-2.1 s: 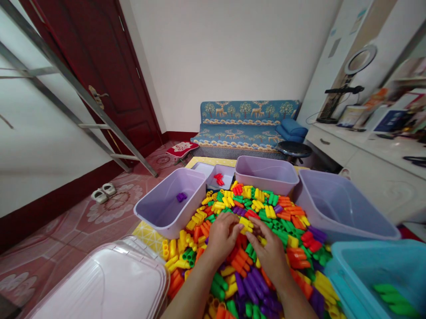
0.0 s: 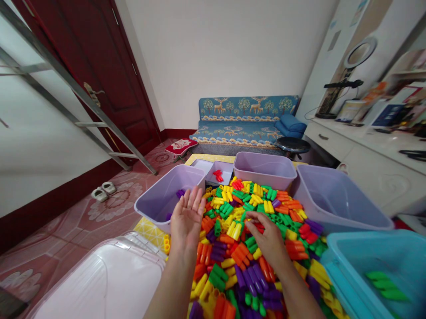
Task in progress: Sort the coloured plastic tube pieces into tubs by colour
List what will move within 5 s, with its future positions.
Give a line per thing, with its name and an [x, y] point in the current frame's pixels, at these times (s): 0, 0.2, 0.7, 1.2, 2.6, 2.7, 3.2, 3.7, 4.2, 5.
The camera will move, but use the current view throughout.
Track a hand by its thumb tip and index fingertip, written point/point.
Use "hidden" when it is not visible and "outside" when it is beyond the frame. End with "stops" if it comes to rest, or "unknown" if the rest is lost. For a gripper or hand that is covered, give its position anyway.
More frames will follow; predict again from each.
yellow tube piece: [235, 230] [235, 230] [242, 221] [255, 221] hidden hidden hidden hidden hidden hidden
green tube piece: hidden hidden hidden hidden [246, 223] [247, 227] [391, 241] [419, 299] stops
red tube piece: hidden hidden hidden hidden hidden hidden [255, 223] [255, 223] [246, 224] [259, 216]
left hand: [185, 196]/[191, 188] [233, 234]/[228, 207] [240, 232]/[244, 214] [239, 220]/[242, 209] [246, 226]/[249, 224] [248, 230]/[250, 226] [247, 229]/[249, 227] [252, 241]/[253, 215] [237, 222]/[250, 213] [246, 229]/[250, 215]
right hand: [248, 221]/[246, 215] [251, 221]/[249, 216] [246, 234]/[240, 211] [250, 225]/[248, 215] [249, 231]/[245, 217] [249, 229]/[244, 223] [384, 241]/[364, 224] [257, 230]/[256, 214] [246, 227]/[249, 216] [258, 219]/[259, 216]

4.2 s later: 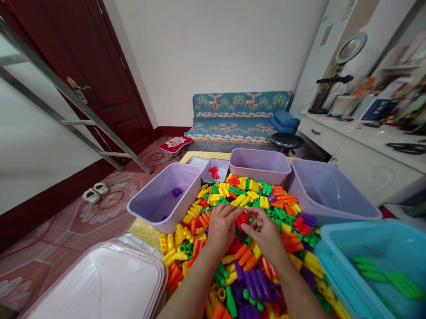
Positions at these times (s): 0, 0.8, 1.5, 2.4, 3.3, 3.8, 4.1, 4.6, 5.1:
red tube piece: [242, 220] [255, 212] [251, 219] [251, 220] [239, 217] [215, 179] stops
left hand: [234, 219]/[246, 209] [243, 225]/[246, 211] [243, 225]/[244, 207] [248, 223]/[242, 203] [244, 221]/[245, 206] [215, 183]/[212, 176] [227, 197]/[226, 185] [232, 206]/[229, 194] [231, 207]/[228, 199]
right hand: [243, 223]/[246, 212] [254, 215]/[255, 211] [251, 219]/[250, 214] [253, 207]/[247, 198] [246, 220]/[242, 207] [253, 214]/[253, 206] [254, 216]/[252, 209] [251, 217]/[248, 213] [250, 218]/[246, 215]

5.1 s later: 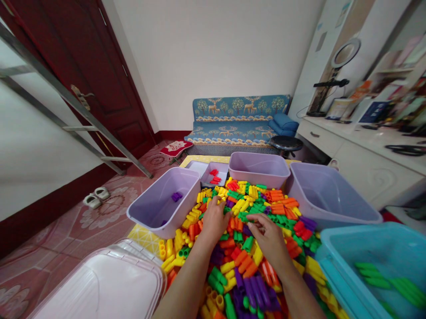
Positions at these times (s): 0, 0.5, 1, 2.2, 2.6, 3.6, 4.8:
yellow tube piece: hidden hidden [215, 202] [282, 212] [341, 201] hidden hidden
left hand: [230, 212]/[228, 203] [227, 206]/[225, 200] [228, 210]/[224, 203] [280, 210]/[290, 207] [313, 224]/[332, 205] [265, 247]/[274, 223] [245, 256]/[241, 228]
right hand: [249, 222]/[246, 219] [249, 222]/[246, 220] [249, 221]/[246, 218] [279, 216]/[277, 208] [333, 203]/[336, 202] [286, 283]/[277, 246] [256, 235]/[254, 220]

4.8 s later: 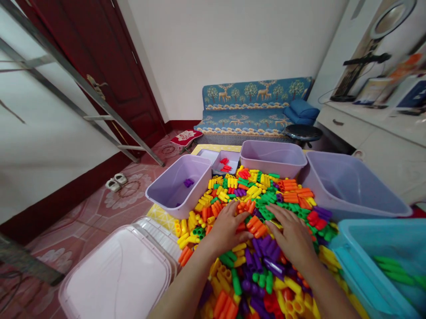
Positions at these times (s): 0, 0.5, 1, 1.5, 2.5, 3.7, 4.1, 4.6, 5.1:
green tube piece: [268, 214] [268, 214] [279, 213] [394, 235] hidden hidden hidden hidden hidden
left hand: [255, 239]/[252, 213] [253, 239]/[252, 214] [263, 224]/[255, 205] [261, 222]/[257, 206] [260, 221]/[253, 200] [244, 211]/[243, 214] [250, 214]/[248, 199] [251, 213]/[247, 200] [246, 213]/[246, 200]
right hand: [268, 221]/[266, 207] [270, 219]/[267, 208] [280, 218]/[279, 210] [381, 238]/[364, 219] [258, 211]/[254, 205] [262, 198]/[254, 188] [257, 210]/[250, 201] [256, 205]/[253, 202] [258, 210]/[254, 202]

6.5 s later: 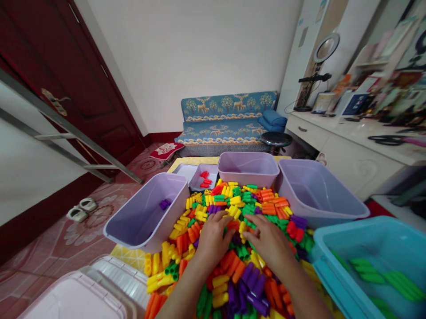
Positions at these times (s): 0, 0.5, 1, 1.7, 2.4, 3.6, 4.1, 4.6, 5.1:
orange tube piece: [268, 209] [266, 206] [250, 220] [252, 210] hidden hidden hidden hidden hidden
left hand: [232, 229]/[236, 220] [225, 230]/[231, 221] [226, 233]/[231, 220] [227, 231]/[226, 226] [226, 231]/[228, 222] [224, 228]/[225, 212] [224, 228]/[225, 213] [224, 228]/[225, 214] [224, 226]/[227, 218]
right hand: [247, 230]/[243, 218] [267, 205]/[268, 195] [243, 223]/[242, 213] [251, 212]/[250, 207] [241, 188]/[241, 182] [233, 223]/[230, 216] [234, 222]/[229, 214] stops

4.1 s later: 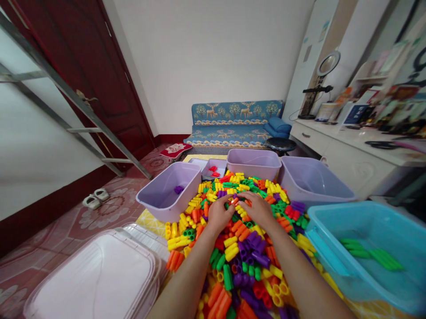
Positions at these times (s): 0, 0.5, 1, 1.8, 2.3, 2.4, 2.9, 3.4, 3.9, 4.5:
red tube piece: [225, 180] [225, 180] [225, 180] [225, 180] [226, 180] [225, 178] [216, 172] [211, 174] stops
left hand: [233, 205]/[233, 195] [233, 205]/[234, 196] [232, 203]/[235, 197] [229, 186]/[229, 183] [225, 182]/[226, 178] [225, 181]/[226, 180] [221, 175]/[220, 172] [232, 203]/[233, 192] [235, 207]/[239, 195] [222, 187]/[223, 185]

